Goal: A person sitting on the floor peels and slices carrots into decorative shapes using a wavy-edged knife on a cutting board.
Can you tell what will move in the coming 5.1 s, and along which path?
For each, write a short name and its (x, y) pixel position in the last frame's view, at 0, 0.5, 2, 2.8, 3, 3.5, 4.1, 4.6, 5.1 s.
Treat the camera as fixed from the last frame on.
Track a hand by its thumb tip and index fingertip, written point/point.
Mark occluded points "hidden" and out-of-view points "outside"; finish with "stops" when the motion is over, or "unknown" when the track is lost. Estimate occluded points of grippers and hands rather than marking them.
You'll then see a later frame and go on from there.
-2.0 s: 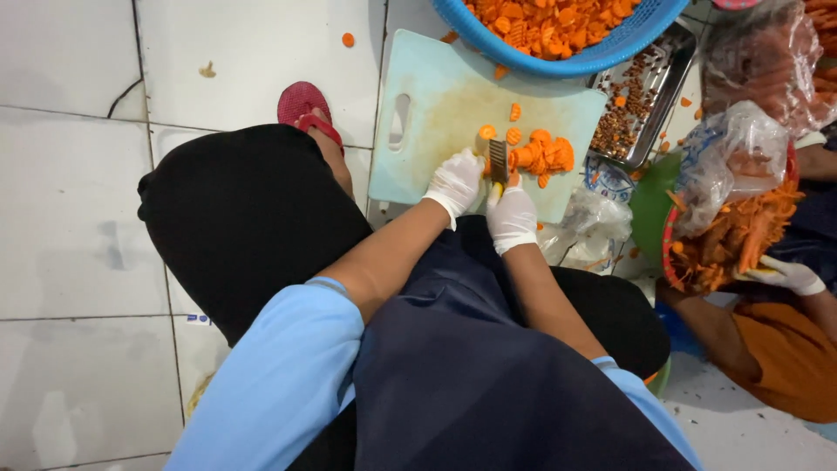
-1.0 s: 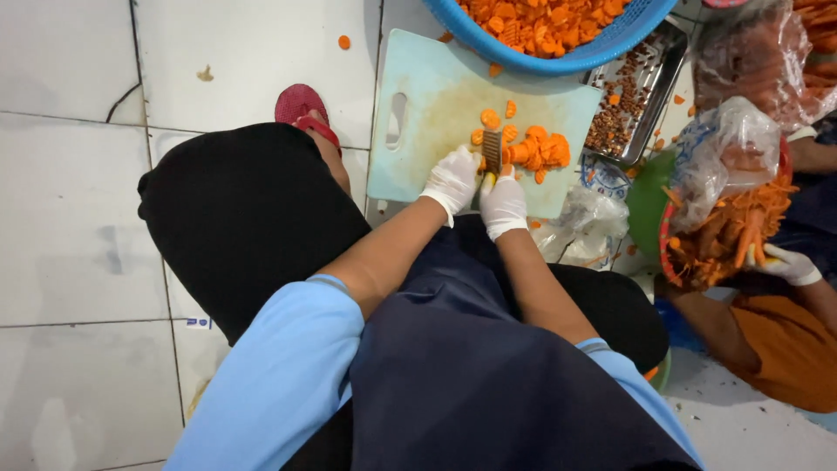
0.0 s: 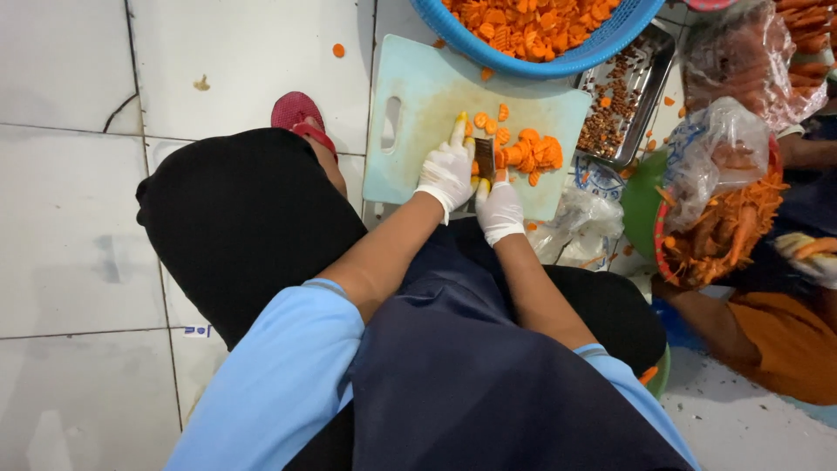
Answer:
wavy-bladed crinkle cutter: (485, 161) (485, 162) (488, 161) (485, 162) (479, 156) (483, 160) (482, 161) (480, 153) (562, 195)
left hand: (471, 179)/(464, 146) (469, 164)/(468, 169) (465, 161)/(465, 166) (464, 163)/(466, 166) (465, 164)/(465, 168) (461, 161)/(464, 165) (460, 161)/(461, 164) (465, 160)/(461, 162) (582, 200)/(574, 176)
right hand: (479, 180)/(496, 171) (484, 180)/(496, 186) (484, 183)/(498, 180) (483, 183)/(502, 172) (478, 177)/(496, 166) (482, 182)/(498, 173) (479, 182)/(498, 172) (472, 173)/(487, 171) (553, 206)/(553, 207)

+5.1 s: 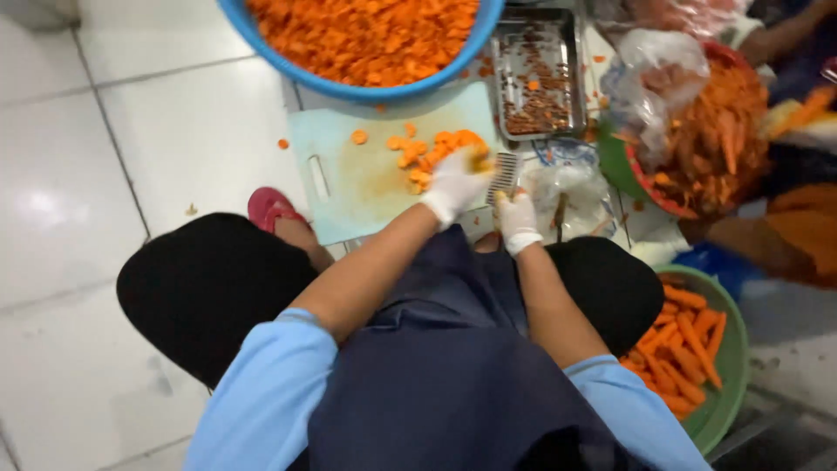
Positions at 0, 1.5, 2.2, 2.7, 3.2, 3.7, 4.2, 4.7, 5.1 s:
light blue cutting board: (390, 162) (329, 35) (291, 39) (321, 183) (406, 172) (405, 182) stops
wavy-bladed crinkle cutter: (504, 181) (477, 65) (369, 83) (576, 113) (454, 155) (454, 185) stops
dark knife with wooden handle: (560, 213) (560, 213) (560, 213) (560, 213) (560, 213) (560, 213) (560, 213) (560, 213) (554, 240)
long peeled carrot: hidden hidden hidden hidden hidden (729, 345) (655, 312) (559, 242) (505, 236)
small pile of carrot slices: (438, 152) (367, 76) hidden hidden hidden hidden hidden hidden hidden
left hand: (497, 173)/(486, 156) outside (219, 5)/(217, 16) (202, 191)/(220, 211) (333, 181)/(336, 201) (268, 160)/(264, 165) (469, 159)/(466, 134) (554, 249)/(574, 227) (503, 240)/(496, 205)
right hand: (502, 193)/(504, 194) (483, 95)/(480, 82) (384, 102)/(388, 93) (590, 128)/(586, 126) (475, 167)/(473, 167) (697, 262)/(713, 249) (634, 309)/(621, 310) (649, 229)/(639, 222) (559, 255)/(563, 257)

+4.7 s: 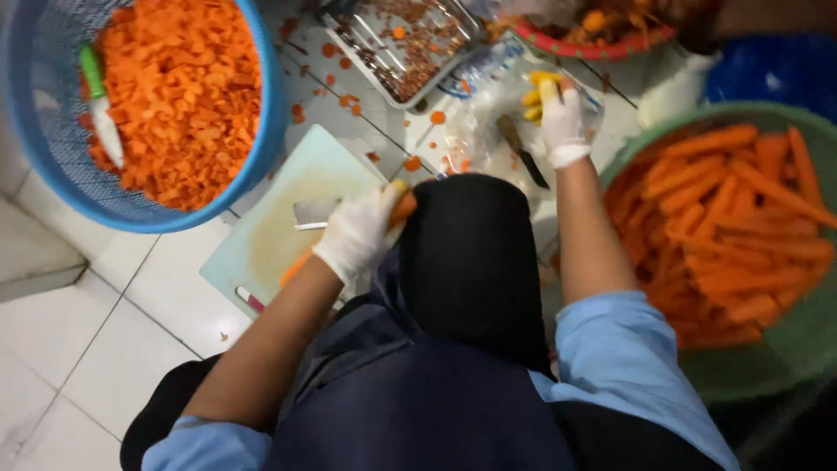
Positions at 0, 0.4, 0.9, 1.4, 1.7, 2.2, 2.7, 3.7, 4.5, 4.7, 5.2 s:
dark knife with wooden handle: (521, 149) (498, 150) (516, 135) outside outside outside (144, 357) hidden (246, 259) (142, 358) (104, 434)
long peeled carrot: (353, 238) (308, 269) (260, 309) (204, 373) (210, 387) (216, 328) (235, 307) (271, 281) (246, 289) (209, 304) (223, 324)
left hand: (402, 221)/(401, 187) (335, 260)/(318, 229) (313, 300)/(286, 270) (243, 308)/(234, 287) (261, 324)/(244, 290) (272, 286)/(257, 266) (289, 271)/(276, 261) (307, 278)/(296, 269) (279, 257)/(275, 236) (272, 276)/(261, 260) (285, 290)/(264, 278)
right hand: (549, 79)/(536, 79) (520, 161)/(532, 155) (543, 110)/(557, 91) (485, 290)/(468, 275) (361, 369)/(311, 291) (285, 333)/(247, 291) (259, 297)/(269, 257) (341, 211)/(343, 210) (373, 94)/(355, 93) (305, 249)/(293, 237) (287, 315)/(289, 294)

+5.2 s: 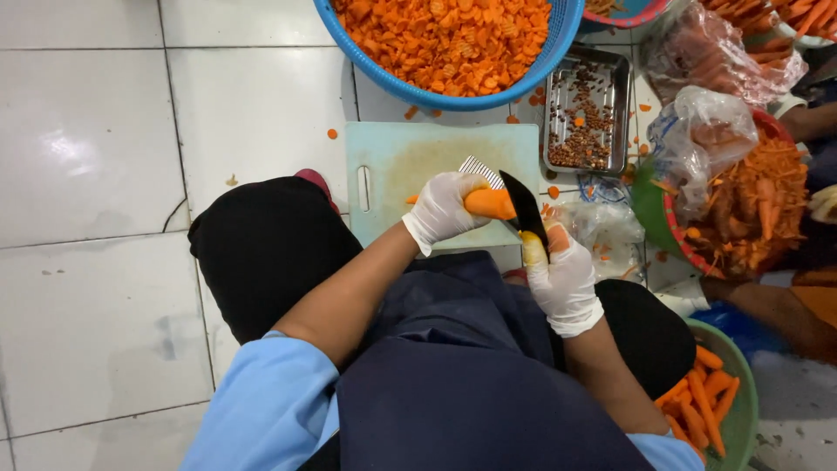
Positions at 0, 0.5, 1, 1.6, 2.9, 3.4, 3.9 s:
dark knife with wooden handle: (530, 222) (532, 225) (515, 237) (535, 238) (528, 239) (541, 265) (539, 275)
long peeled carrot: (471, 203) (475, 205) (474, 212) (479, 208) (496, 225) (502, 231) (510, 237)
left hand: (491, 218)/(490, 197) (496, 220)/(490, 204) (496, 221)/(491, 209) (501, 219)/(491, 204) (513, 248)/(512, 220) (480, 201)/(472, 195) (502, 189)/(487, 190)
right hand: (526, 244)/(532, 231) (531, 245)/(536, 232) (523, 251)/(527, 243) (536, 256)/(541, 249) (520, 261)/(533, 253) (529, 262)/(532, 256) (517, 269)/(526, 260)

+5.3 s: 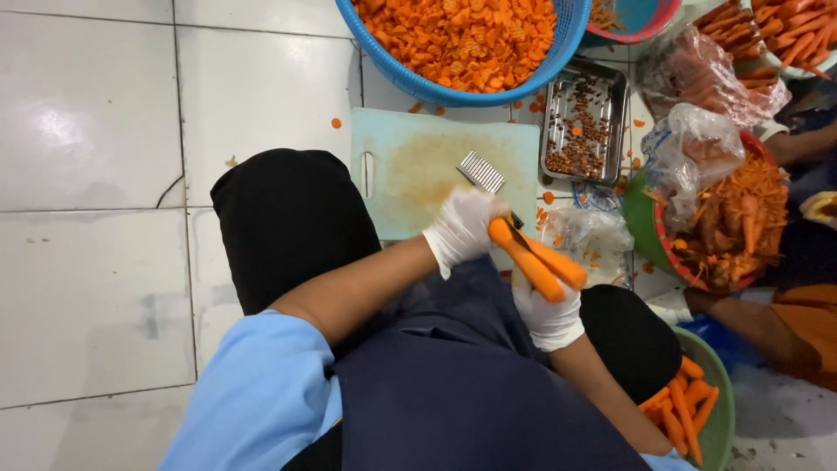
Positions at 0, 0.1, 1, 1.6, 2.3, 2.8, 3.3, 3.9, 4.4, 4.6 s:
wavy-bladed crinkle cutter: (484, 175) (484, 175) (484, 175) (484, 175) (484, 175) (484, 175) (484, 175) (468, 119) (484, 121) (473, 121)
dark knife with wooden handle: (522, 243) (522, 238) (536, 243) (524, 244) (511, 243) (497, 243) (527, 171) (515, 179) stops
long peeled carrot: (526, 251) (527, 249) (538, 239) (535, 246) (536, 266) (531, 242) (438, 190) (421, 210) (421, 204) (429, 210)
left hand: (509, 237)/(503, 223) (515, 252)/(510, 235) (494, 217)/(491, 209) (480, 219)/(480, 216) (488, 235)/(480, 228) (487, 242)/(475, 235) (417, 216)/(397, 215) (449, 185)/(435, 185) (450, 180)/(442, 188) (447, 196)/(441, 190)
right hand: (523, 266)/(517, 240) (502, 262)/(520, 242) (512, 250)/(537, 233) (509, 260)/(531, 238) (497, 268)/(508, 250) (489, 264)/(501, 243) (523, 190)/(538, 174) (483, 202)/(490, 189) (505, 210)/(517, 213) (497, 208)/(511, 209)

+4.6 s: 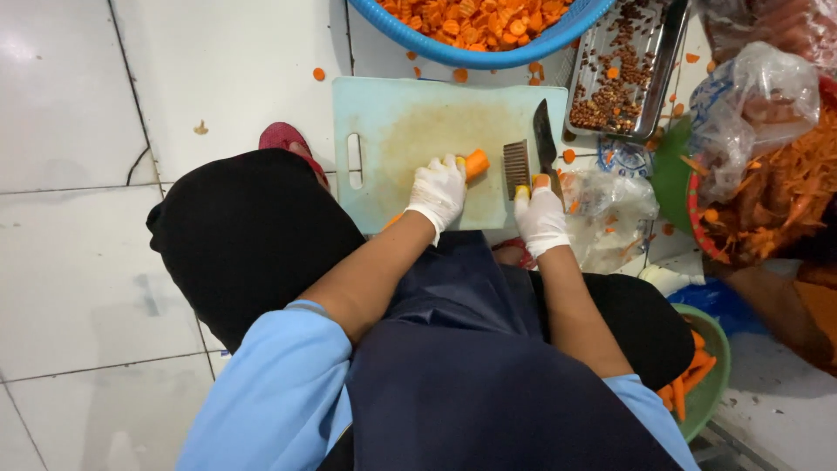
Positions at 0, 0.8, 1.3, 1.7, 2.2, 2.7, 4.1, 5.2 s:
wavy-bladed crinkle cutter: (517, 170) (483, 148) (477, 149) (487, 155) (478, 149) (473, 149) (472, 157) (473, 163)
long peeled carrot: (439, 188) (426, 179) (427, 181) (427, 183) (423, 181) (424, 184) stops
left hand: (461, 173)/(455, 167) (446, 154)/(449, 163) (454, 160)/(457, 160) (451, 164)/(455, 159) (449, 160)/(453, 161) (455, 161)/(452, 164) (459, 161)/(455, 167) (462, 161)/(456, 167)
right hand: (518, 187)/(533, 187) (497, 181)/(511, 175) (488, 181)/(504, 172) (497, 186)/(513, 175) (494, 186)/(510, 174) (485, 177)/(499, 170) (488, 185)/(506, 181) (490, 192)/(507, 178)

